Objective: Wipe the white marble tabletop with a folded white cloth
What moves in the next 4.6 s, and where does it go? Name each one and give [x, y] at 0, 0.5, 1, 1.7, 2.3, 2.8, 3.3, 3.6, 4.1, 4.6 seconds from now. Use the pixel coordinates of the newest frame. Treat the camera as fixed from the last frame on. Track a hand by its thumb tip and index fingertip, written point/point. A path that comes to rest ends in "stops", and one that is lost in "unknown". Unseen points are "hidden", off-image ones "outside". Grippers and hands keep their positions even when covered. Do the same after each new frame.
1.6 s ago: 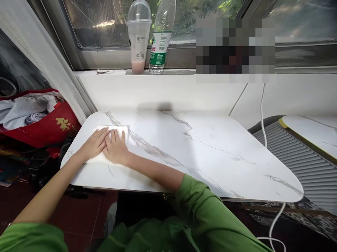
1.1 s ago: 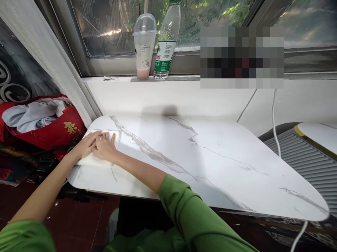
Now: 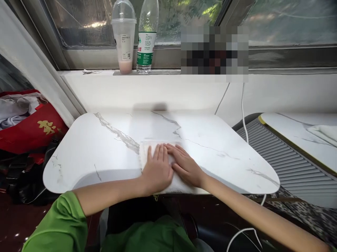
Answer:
folded white cloth: [166, 166] [168, 133] [171, 130] [229, 149] [208, 123] [205, 136] [193, 161] [177, 126] [169, 133] [157, 168]
left hand: [171, 163]/[166, 148] [172, 128]/[169, 118] [169, 124]/[168, 119] [241, 149]/[230, 131] [210, 119]/[207, 112] [210, 134]/[206, 125] [200, 154]/[196, 141] [179, 121]/[179, 115] [172, 127]/[171, 120] [158, 157]/[159, 145]
right hand: [170, 161]/[160, 147] [171, 122]/[165, 120] [173, 123]/[165, 120] [234, 140]/[220, 133] [211, 115]/[205, 112] [210, 129]/[204, 122] [202, 157]/[197, 141] [180, 123]/[179, 115] [173, 129]/[172, 120] [160, 157]/[156, 149]

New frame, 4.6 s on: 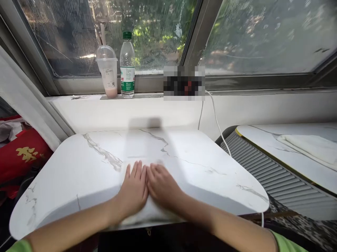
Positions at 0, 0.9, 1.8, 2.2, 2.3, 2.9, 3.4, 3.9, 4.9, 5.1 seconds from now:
folded white cloth: [147, 192] [128, 150] [93, 148] [91, 153] [86, 164] [61, 183] [90, 143] [93, 160] [138, 141] [141, 147]
left hand: [147, 179]/[148, 165] [128, 144]/[129, 139] [91, 143]/[96, 138] [88, 149]/[93, 142] [82, 158]/[88, 150] [57, 177]/[66, 166] [86, 139]/[91, 134] [89, 157]/[96, 151] [138, 135]/[138, 130] [140, 141]/[140, 135]
right hand: [150, 178]/[146, 169] [131, 144]/[128, 139] [91, 144]/[88, 142] [89, 150]/[90, 144] [84, 161]/[85, 152] [58, 182]/[57, 172] [88, 140]/[85, 136] [93, 159]/[91, 154] [140, 134]/[137, 131] [143, 141]/[141, 136]

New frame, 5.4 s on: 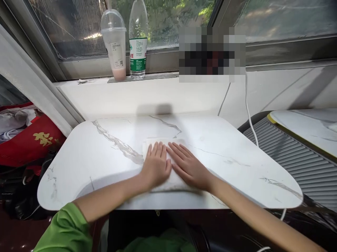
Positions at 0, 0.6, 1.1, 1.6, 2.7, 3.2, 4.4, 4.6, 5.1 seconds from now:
folded white cloth: [167, 165] [192, 156] [185, 132] [233, 174] [207, 125] [199, 140] [155, 128] [156, 131] [143, 172]
left hand: [171, 160]/[167, 146] [197, 151]/[195, 138] [191, 129]/[186, 122] [248, 178]/[233, 156] [215, 124]/[209, 116] [209, 140]/[204, 129] [160, 124]/[156, 117] [160, 129]/[157, 119] [149, 172]/[148, 153]
right hand: [172, 164]/[164, 147] [198, 151]/[191, 137] [190, 122]/[183, 118] [240, 164]/[225, 149] [210, 117]/[203, 113] [207, 133]/[199, 126] unknown

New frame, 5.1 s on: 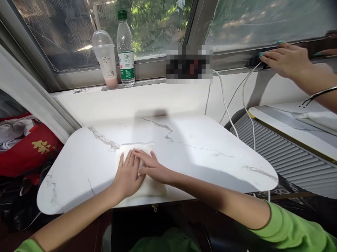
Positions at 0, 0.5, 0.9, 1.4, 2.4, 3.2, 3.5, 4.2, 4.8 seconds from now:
folded white cloth: [138, 171] [126, 138] [126, 136] [119, 176] [118, 140] [87, 156] [89, 143] [72, 194] [98, 140]
left hand: [144, 170]/[143, 153] [126, 135]/[129, 129] [125, 133]/[127, 127] [121, 167]/[123, 156] [116, 137]/[118, 131] [85, 149]/[87, 142] [85, 136]/[88, 131] [69, 180]/[76, 168] [95, 134]/[97, 130]
right hand: [141, 168]/[133, 152] [129, 134]/[127, 127] [128, 132]/[126, 126] [122, 167]/[120, 153] [119, 137]/[118, 130] [85, 153]/[86, 143] [85, 139]/[86, 132] [70, 189]/[72, 170] [97, 134]/[96, 129]

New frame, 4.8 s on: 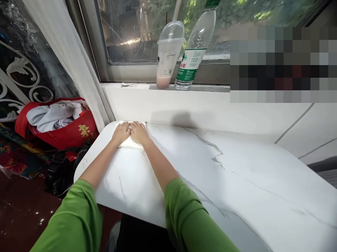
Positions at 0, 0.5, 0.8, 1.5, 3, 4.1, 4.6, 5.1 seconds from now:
folded white cloth: [131, 135] [147, 186] [155, 176] [179, 151] [243, 215] [235, 168] outside [274, 164]
left hand: [129, 128]/[132, 124] [148, 181]/[158, 162] [154, 163]/[157, 150] [178, 143]/[179, 135] [253, 206]/[243, 182] [247, 163]/[246, 154] outside [290, 159]/[282, 147]
right hand: [132, 129]/[131, 123] [149, 178]/[143, 162] [158, 166]/[151, 154] [183, 146]/[180, 136] [250, 201]/[240, 176] [248, 171]/[244, 153] outside [285, 159]/[272, 144]

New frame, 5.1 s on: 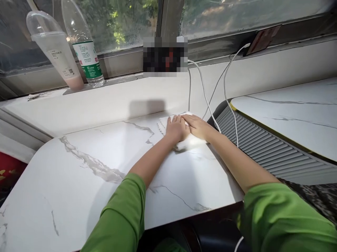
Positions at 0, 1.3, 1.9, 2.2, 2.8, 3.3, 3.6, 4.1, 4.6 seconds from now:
folded white cloth: [183, 132] [151, 133] [145, 165] [143, 176] [120, 134] [120, 153] [114, 200] [100, 147] [97, 153]
left hand: [186, 125]/[183, 117] [154, 127]/[156, 121] [148, 158]/[150, 147] [144, 169]/[146, 155] [118, 129]/[123, 122] [118, 147]/[122, 139] [116, 192]/[120, 174] [98, 144]/[104, 137] [95, 148]/[101, 141]
right hand: [187, 125]/[179, 117] [156, 128]/[152, 121] [154, 161]/[148, 145] [147, 171]/[144, 154] [123, 128]/[121, 122] [123, 147]/[121, 138] [120, 193]/[116, 173] [103, 145]/[103, 135] [98, 150]/[101, 139]

